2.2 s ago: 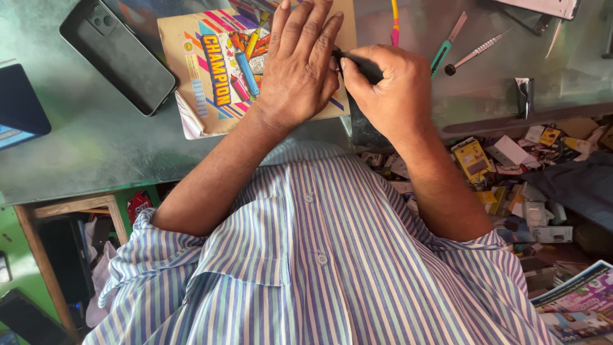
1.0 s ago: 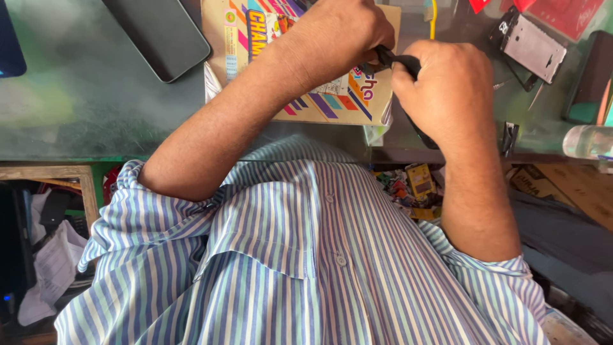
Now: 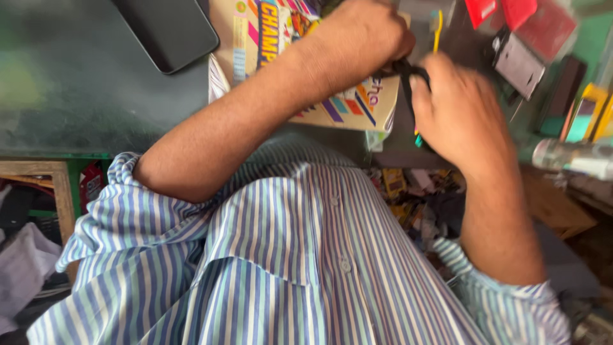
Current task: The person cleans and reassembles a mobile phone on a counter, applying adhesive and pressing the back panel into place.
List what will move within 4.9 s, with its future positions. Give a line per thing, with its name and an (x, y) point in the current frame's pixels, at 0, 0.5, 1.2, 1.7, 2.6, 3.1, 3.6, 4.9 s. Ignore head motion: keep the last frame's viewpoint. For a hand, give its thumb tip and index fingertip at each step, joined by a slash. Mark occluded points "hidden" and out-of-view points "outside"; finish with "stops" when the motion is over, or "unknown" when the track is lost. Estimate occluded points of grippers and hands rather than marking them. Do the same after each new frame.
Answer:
black smartphone: (364, 38) (367, 43) (380, 31) (379, 30) (388, 22) stops
thin black back panel: (416, 103) (414, 126) (436, 118) (434, 118) (430, 120) (432, 118) (432, 115) (433, 114)
left hand: (391, 58)/(389, 49) (393, 62)/(389, 56) (400, 61)/(399, 56) (394, 61)/(396, 54) (402, 61)/(409, 52) (401, 60)/(408, 52) stops
right hand: (412, 75)/(430, 72) (412, 86)/(424, 85) (433, 93)/(445, 97) (433, 85)/(439, 82) (433, 85)/(436, 76) (435, 82)/(437, 74) (429, 78)/(431, 74) (430, 80)/(432, 76)

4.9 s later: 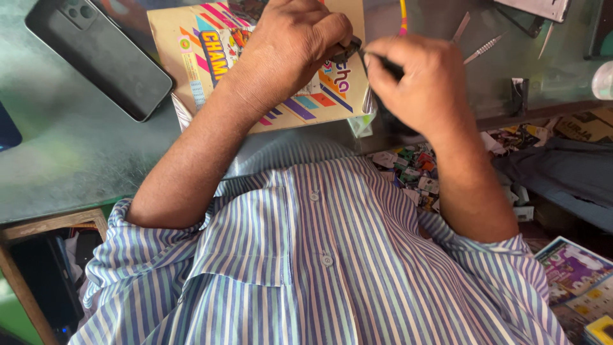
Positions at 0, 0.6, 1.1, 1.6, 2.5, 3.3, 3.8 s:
black smartphone: (301, 21) (302, 22) (302, 20) (303, 22) (297, 21) (297, 24) (285, 26)
thin black back panel: (389, 90) (384, 102) (380, 101) (378, 102) (387, 96) (374, 107) (386, 87)
left hand: (336, 49)/(333, 44) (338, 52)/(337, 44) (336, 50)/(336, 45) (338, 51)/(336, 45) (336, 54)/(337, 45) (338, 52)/(337, 43) (327, 46)/(324, 29)
right hand: (373, 58)/(373, 53) (369, 58)/(371, 51) (372, 58)/(374, 49) (370, 55)/(375, 48) (370, 55)/(373, 50) (361, 64)/(363, 58) (397, 43)/(409, 20)

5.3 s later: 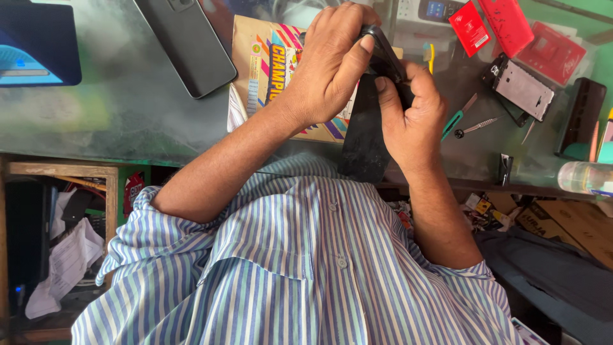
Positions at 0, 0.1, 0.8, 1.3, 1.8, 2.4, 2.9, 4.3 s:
black smartphone: (375, 56) (378, 55) (378, 56) (378, 56) (380, 56) (385, 53) (360, 51) (352, 55)
thin black back panel: (372, 127) (371, 127) (369, 127) (367, 128) (367, 128) (369, 125) (376, 134) (387, 138)
left hand: (366, 45)/(373, 26) (365, 47)/(374, 24) (364, 44)/(375, 26) (363, 44)/(379, 34) (363, 40)/(382, 31) (364, 28)/(392, 25) (408, 72)/(425, 36) (370, 56)/(381, 33)
right hand: (380, 77)/(391, 65) (381, 77)/(392, 65) (380, 77)/(390, 66) (379, 78)/(388, 68) (376, 78)/(388, 70) (381, 73)/(391, 68) (391, 78)/(393, 76) (387, 91)/(409, 60)

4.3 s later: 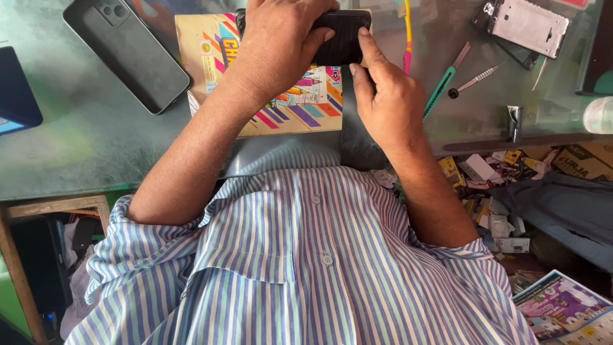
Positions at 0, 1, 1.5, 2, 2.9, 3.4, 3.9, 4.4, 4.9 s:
black smartphone: (306, 37) (325, 52) (309, 51) (338, 37) (312, 38) (313, 27) (310, 21) (310, 24) (307, 28)
thin black back panel: (364, 117) (370, 119) (376, 129) (383, 129) (377, 115) (371, 107) (367, 105) stops
left hand: (326, 34)/(331, 6) (284, 36)/(270, 19) (268, 19)/(267, 10) (276, 45)/(284, 49) (265, 24)/(260, 15) (336, 61)/(355, 33) (342, 49)/(361, 24) (347, 48)/(364, 24) (350, 44)/(365, 25)
right hand: (355, 67)/(367, 28) (368, 59)/(372, 54) (363, 78)/(364, 62) (381, 60)/(383, 55) (365, 57)/(371, 50) (361, 47)/(367, 40) (358, 44)/(366, 33) (357, 44)/(365, 29) (354, 47)/(362, 32)

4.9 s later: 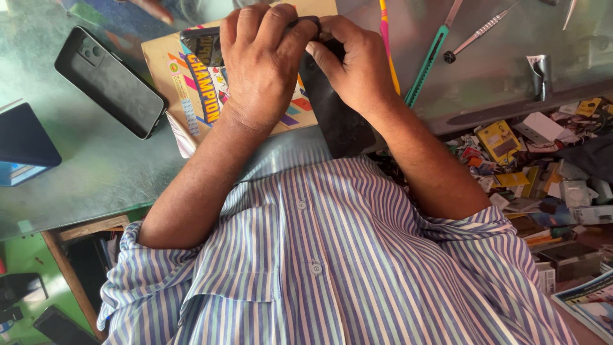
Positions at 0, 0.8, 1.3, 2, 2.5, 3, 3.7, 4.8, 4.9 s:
black smartphone: (251, 40) (252, 41) (252, 44) (255, 46) (256, 49) (262, 76) (254, 77) (249, 70) (249, 69)
thin black back panel: (336, 104) (340, 105) (352, 104) (385, 57) (363, 45) (317, 70) hidden (324, 64) (328, 71)
left hand: (298, 45)/(306, 22) (300, 44)/(309, 30) (304, 44)/(308, 33) (302, 47)/(309, 38) (312, 49)/(298, 33) (316, 67)/(309, 24) (304, 63)/(299, 6) (303, 61)/(292, 15) (300, 59)/(292, 23)
right hand: (310, 44)/(313, 27) (311, 45)/(315, 29) (333, 71)/(351, 29) (367, 46)/(369, 42) (347, 36)/(352, 36) (326, 75)/(336, 70) (332, 63)/(336, 60) (330, 61)/(323, 62) (332, 68)/(322, 65)

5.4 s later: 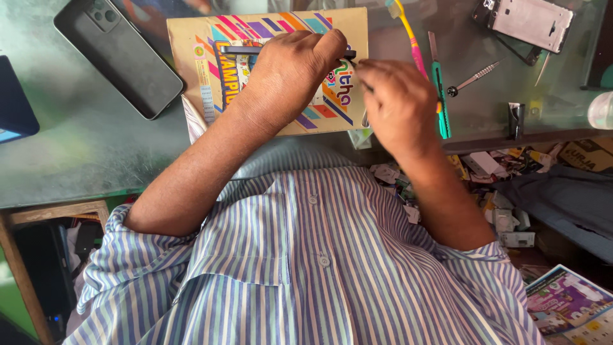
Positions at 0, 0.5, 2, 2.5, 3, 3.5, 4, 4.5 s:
black smartphone: (289, 58) (285, 56) (283, 51) (316, 66) (321, 65) (313, 69) (262, 46) (259, 37)
thin black back panel: (369, 88) (355, 63) hidden (385, 75) (395, 66) (389, 69) (338, 47) (346, 48)
left hand: (332, 61)/(328, 50) (331, 58)/(326, 48) (323, 60)/(334, 40) (353, 69)/(356, 55) (363, 71)/(361, 52) (350, 71)/(359, 52) (313, 45)/(304, 33) (310, 40)/(299, 27)
right hand: (367, 77)/(361, 67) (357, 64)/(360, 65) (356, 80)/(358, 78) (382, 73)/(380, 69) (391, 67)/(392, 63) (378, 67)/(384, 65) (344, 52)/(344, 42) (342, 49)/(339, 40)

